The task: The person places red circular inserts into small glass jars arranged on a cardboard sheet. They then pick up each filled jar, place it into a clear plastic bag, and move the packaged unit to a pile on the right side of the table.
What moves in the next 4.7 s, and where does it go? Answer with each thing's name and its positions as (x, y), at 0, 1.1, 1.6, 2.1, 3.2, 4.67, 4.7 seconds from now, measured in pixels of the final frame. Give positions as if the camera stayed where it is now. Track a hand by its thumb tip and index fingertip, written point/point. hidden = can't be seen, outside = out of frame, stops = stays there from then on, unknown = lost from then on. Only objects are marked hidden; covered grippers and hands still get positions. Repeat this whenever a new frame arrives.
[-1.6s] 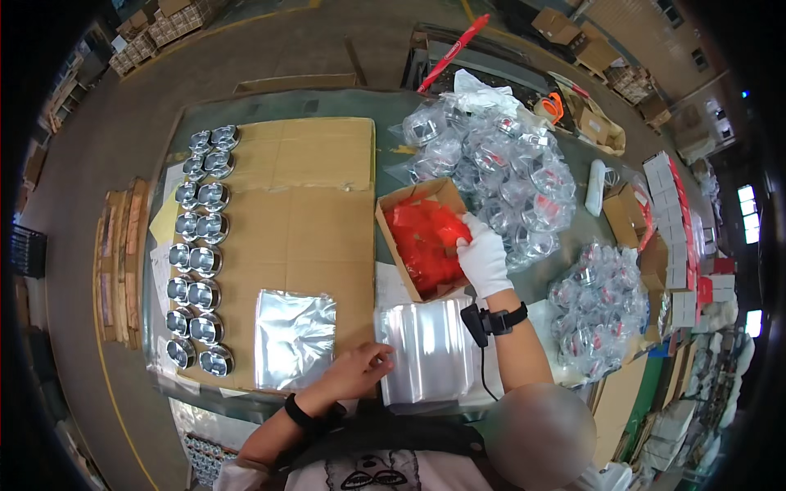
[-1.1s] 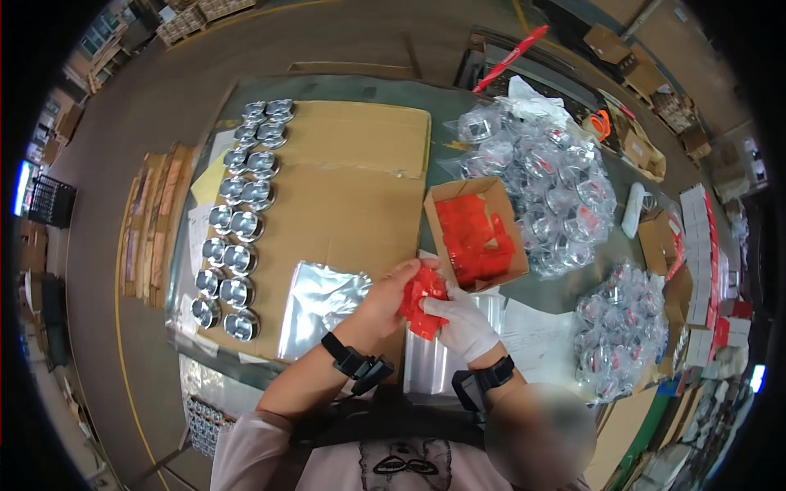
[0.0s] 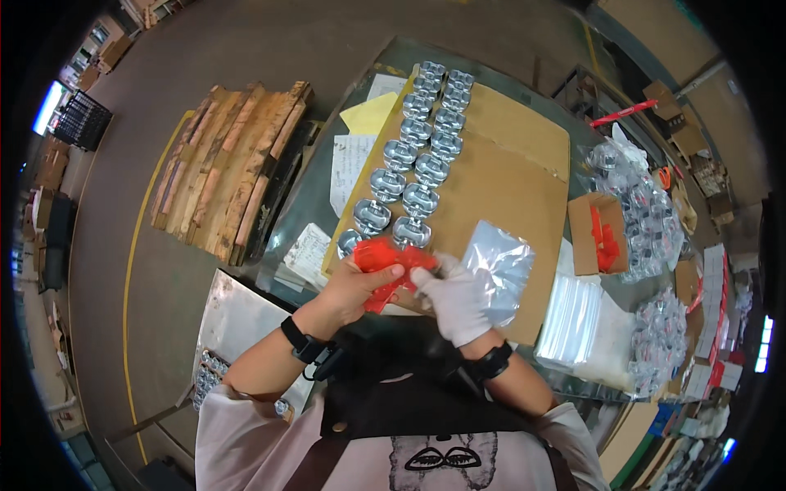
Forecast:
bunch of red plastic packets: (388, 265) (300, 269) (310, 256) (353, 248) (314, 199) (359, 171) (360, 171)
small red plastic packet: hidden hidden hidden (392, 255) (411, 227) stops
left hand: (397, 267)/(398, 258) (312, 272)/(310, 256) (329, 257)/(325, 246) (366, 257)/(365, 240) (314, 192)/(322, 185) (362, 169)/(369, 164) (364, 169)/(370, 164)
right hand: (414, 271)/(415, 265) (363, 256)/(375, 247) (391, 213)/(395, 211) (391, 262)/(398, 250) (400, 182)/(403, 177) (410, 143)/(412, 136) (408, 137)/(412, 130)

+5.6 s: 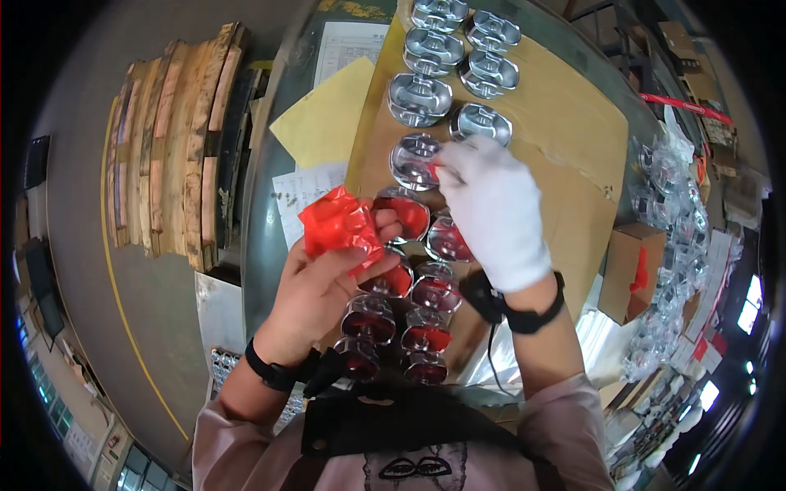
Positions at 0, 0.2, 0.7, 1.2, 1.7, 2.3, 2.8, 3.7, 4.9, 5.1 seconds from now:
bunch of red plastic packets: (341, 228) (359, 222) (383, 220) (378, 195) (327, 164) (328, 136) (339, 132) (375, 125) hidden hidden
clear plastic bag: hidden hidden hidden hidden hidden hidden hidden hidden (508, 321) (533, 351)
small red plastic packet: hidden hidden hidden hidden (444, 96) (416, 90) stops
small red plastic packet: hidden hidden hidden hidden hidden hidden (493, 50) (488, 70) stops
left hand: (364, 242)/(367, 206) (373, 235)/(376, 197) (390, 230)/(398, 194) (378, 198)/(393, 170) (328, 166)/(347, 142) (321, 134)/(345, 115) (346, 129)/(366, 116) (390, 153)/(389, 121) (525, 336)/(511, 330) (529, 358)/(524, 355)
right hand: (450, 174)/(452, 164) (445, 178)/(446, 157) (494, 183)/(492, 164) (507, 130)/(501, 122) (459, 101)/(454, 89) (455, 49)/(460, 43) (511, 72)/(511, 63) (417, 82)/(426, 77) (549, 372)/(547, 368) (550, 366)/(549, 355)

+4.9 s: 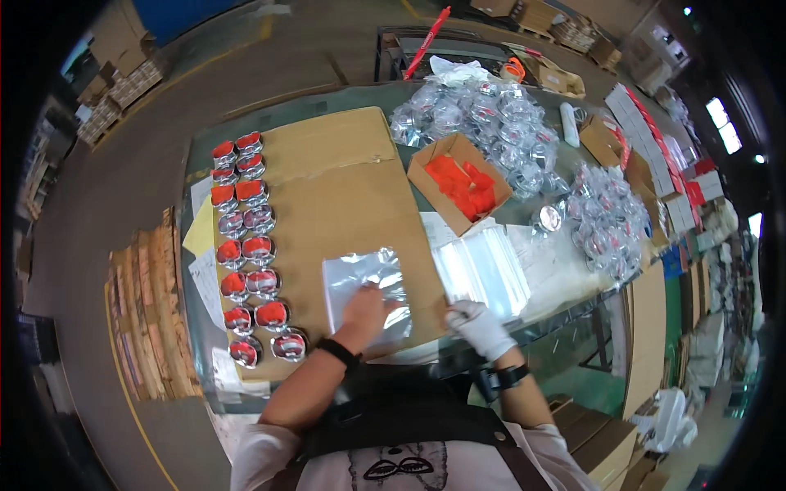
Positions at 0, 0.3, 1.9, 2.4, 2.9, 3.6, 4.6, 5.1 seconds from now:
shiny metal piston: (289, 345) (289, 345) (327, 325) (335, 336) (329, 345) (531, 215) hidden hidden
clear plastic bag: (366, 295) (377, 296) (324, 327) (333, 337) (327, 345) (537, 214) hidden hidden
clear plastic bag: hidden hidden hidden (390, 287) (390, 287) (373, 294) (370, 299) (319, 324)
left hand: (393, 300)/(380, 302) (386, 306)/(383, 307) (342, 349)/(343, 337) (341, 358)/(336, 349) (264, 353)/(277, 342) (392, 322)/(390, 318) (377, 298)/(371, 299) (292, 356)/(296, 347)
right hand: (450, 317)/(448, 315) (414, 302)/(417, 297) (331, 327)/(327, 325) (345, 351)/(338, 333) (347, 349)/(346, 339) (527, 221)/(543, 206) (485, 257)/(473, 254) (312, 327)/(311, 335)

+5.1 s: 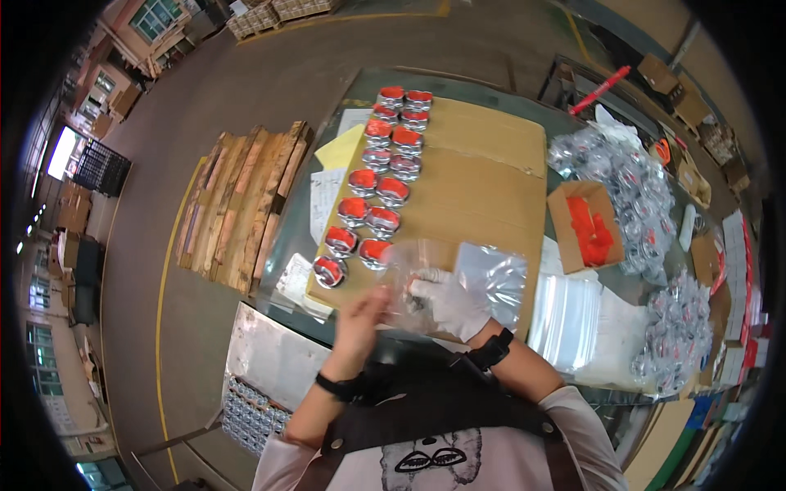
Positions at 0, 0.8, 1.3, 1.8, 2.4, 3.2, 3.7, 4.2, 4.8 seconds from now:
shiny metal piston: (375, 253) (408, 286) (404, 281) (377, 290) (365, 289) (382, 287) (366, 284) (624, 336) (630, 339)
clear plastic bag: (411, 282) (394, 284) (383, 263) (385, 290) (375, 289) (384, 290) (366, 285) (621, 331) (631, 337)
small red plastic packet: (375, 250) (375, 250) (375, 250) (434, 275) hidden hidden hidden hidden hidden
left hand: (377, 293)/(384, 289) (402, 273)/(406, 272) (394, 294)/(400, 284) (352, 255)/(365, 264) (355, 263)/(369, 272) (363, 302)/(368, 286) (350, 315)/(356, 298) (474, 306)/(472, 298) (497, 300)/(489, 291)
right hand: (414, 278)/(408, 285) (410, 299)/(420, 290) (409, 270)/(405, 275) (443, 266)/(447, 264) (380, 284)/(383, 282) (383, 298)/(390, 287) (370, 294)/(371, 291) (619, 339)/(620, 337) (649, 346)/(655, 342)

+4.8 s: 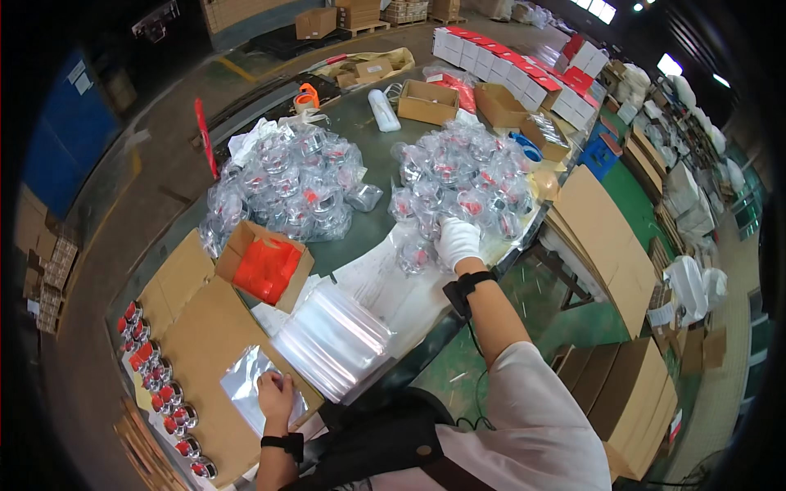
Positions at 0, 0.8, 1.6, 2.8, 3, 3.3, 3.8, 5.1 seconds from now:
shiny metal piston: (204, 468) (204, 468) (196, 449) (221, 441) (222, 440) (224, 433) (458, 189) hidden
shiny metal piston: (185, 417) (185, 417) (185, 417) (185, 417) (185, 417) (185, 417) (185, 417) (221, 435)
clear plastic bag: (262, 389) (244, 399) (193, 464) (215, 442) (216, 441) (214, 435) (457, 189) hidden
clear plastic bag: hidden hidden (268, 385) (268, 385) (268, 385) (268, 385) (265, 392) (225, 441)
small red plastic packet: (182, 417) (182, 417) (182, 417) (182, 417) (182, 417) (182, 417) (182, 417) (221, 425)
left hand: (288, 378)/(277, 380) (245, 412)/(246, 407) (216, 471)/(209, 464) (239, 449)/(235, 443) (236, 452)/(226, 445) (193, 445)/(193, 435) (286, 385)/(274, 388) (230, 431)/(233, 424)
right hand: (441, 236)/(443, 224) (251, 393)/(259, 391) (201, 457)/(200, 450) (229, 450)/(220, 443) (231, 443)/(226, 438) (238, 430)/(237, 421) (453, 180)/(457, 176) (233, 438)/(227, 429)

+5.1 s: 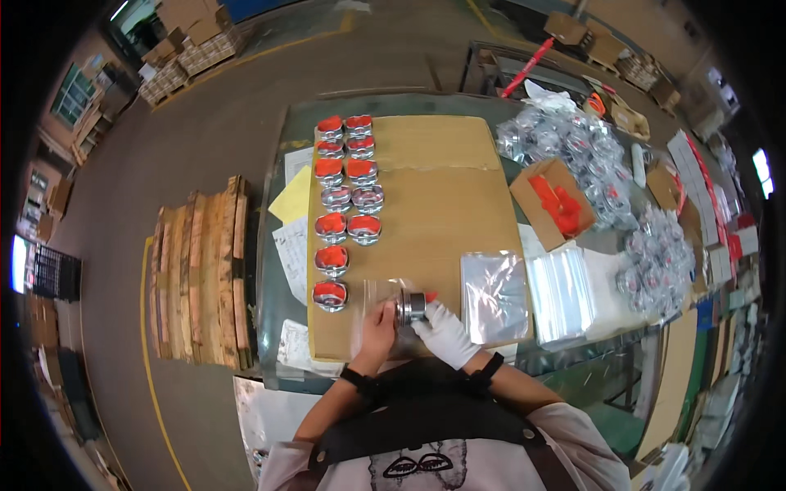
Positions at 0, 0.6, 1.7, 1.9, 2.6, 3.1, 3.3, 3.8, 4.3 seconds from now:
shiny metal piston: (411, 307) (394, 313) (386, 312) (384, 315) (389, 309) (387, 305) (379, 305) (674, 252) hidden
clear plastic bag: (384, 313) (388, 300) (390, 313) (387, 313) (388, 309) (387, 305) (374, 304) (673, 252) hidden
small red plastic packet: (430, 298) hidden (386, 326) hidden hidden hidden hidden hidden hidden
left hand: (394, 306)/(400, 302) (387, 322)/(390, 312) (374, 329)/(373, 308) (375, 329)/(371, 305) (371, 323)/(368, 304) (378, 339)/(383, 319) (348, 340)/(345, 322) (464, 316)/(461, 299) (533, 315)/(528, 304)
right hand: (421, 318)/(421, 305) (393, 324)/(391, 315) (412, 318)/(409, 311) (393, 309)/(390, 305) (398, 310)/(396, 303) (391, 314)/(387, 312) (382, 311)/(385, 306) (670, 256)/(672, 255) (624, 215)/(623, 217)

